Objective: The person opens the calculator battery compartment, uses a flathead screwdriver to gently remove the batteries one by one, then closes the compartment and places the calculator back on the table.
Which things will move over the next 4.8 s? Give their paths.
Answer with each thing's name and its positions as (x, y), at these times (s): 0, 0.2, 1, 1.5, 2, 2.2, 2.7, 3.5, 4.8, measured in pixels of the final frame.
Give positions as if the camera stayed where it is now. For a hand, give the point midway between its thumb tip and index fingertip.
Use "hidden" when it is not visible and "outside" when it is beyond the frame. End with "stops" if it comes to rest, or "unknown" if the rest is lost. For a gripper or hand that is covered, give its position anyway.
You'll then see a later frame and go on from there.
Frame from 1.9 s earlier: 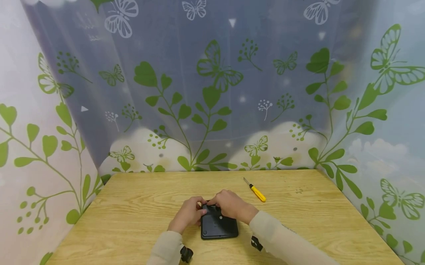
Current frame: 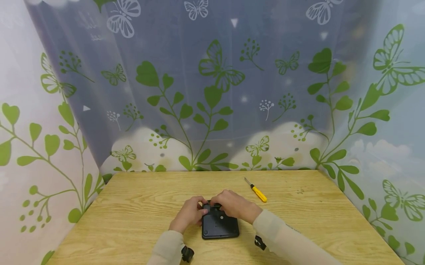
black battery cover: (216, 206) (216, 205) (217, 206) (220, 206) (222, 206) (224, 206) (224, 206) (229, 202) (256, 189)
right hand: (215, 204) (216, 204) (217, 204) (220, 204) (223, 204) (224, 204) (225, 203) (230, 199) (254, 189)

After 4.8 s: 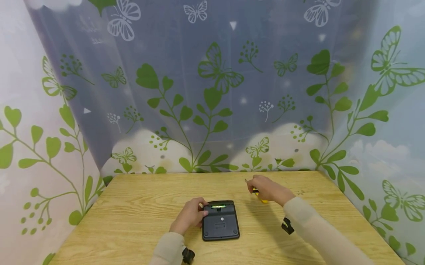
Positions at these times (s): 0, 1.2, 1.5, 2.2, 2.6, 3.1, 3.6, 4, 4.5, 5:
black battery cover: (256, 191) (278, 190) (282, 190) (285, 191) (285, 192) (287, 193) (290, 194) (291, 194) stops
right hand: (254, 190) (274, 188) (278, 189) (282, 190) (281, 190) (281, 191) (284, 192) (287, 192) stops

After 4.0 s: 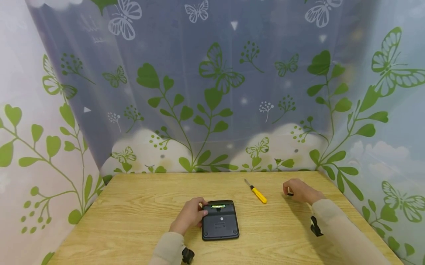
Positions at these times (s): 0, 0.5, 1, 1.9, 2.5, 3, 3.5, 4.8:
right hand: (286, 192) (286, 193) (289, 193) (289, 192) (289, 192) (287, 192) (286, 191) (249, 187)

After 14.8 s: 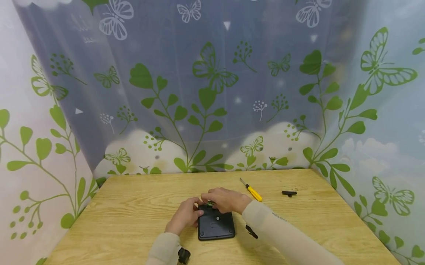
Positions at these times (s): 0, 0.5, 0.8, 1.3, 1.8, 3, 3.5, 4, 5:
right hand: (210, 202) (209, 202) (209, 202) (210, 201) (209, 197) (213, 196) (213, 196) (214, 197) (216, 197)

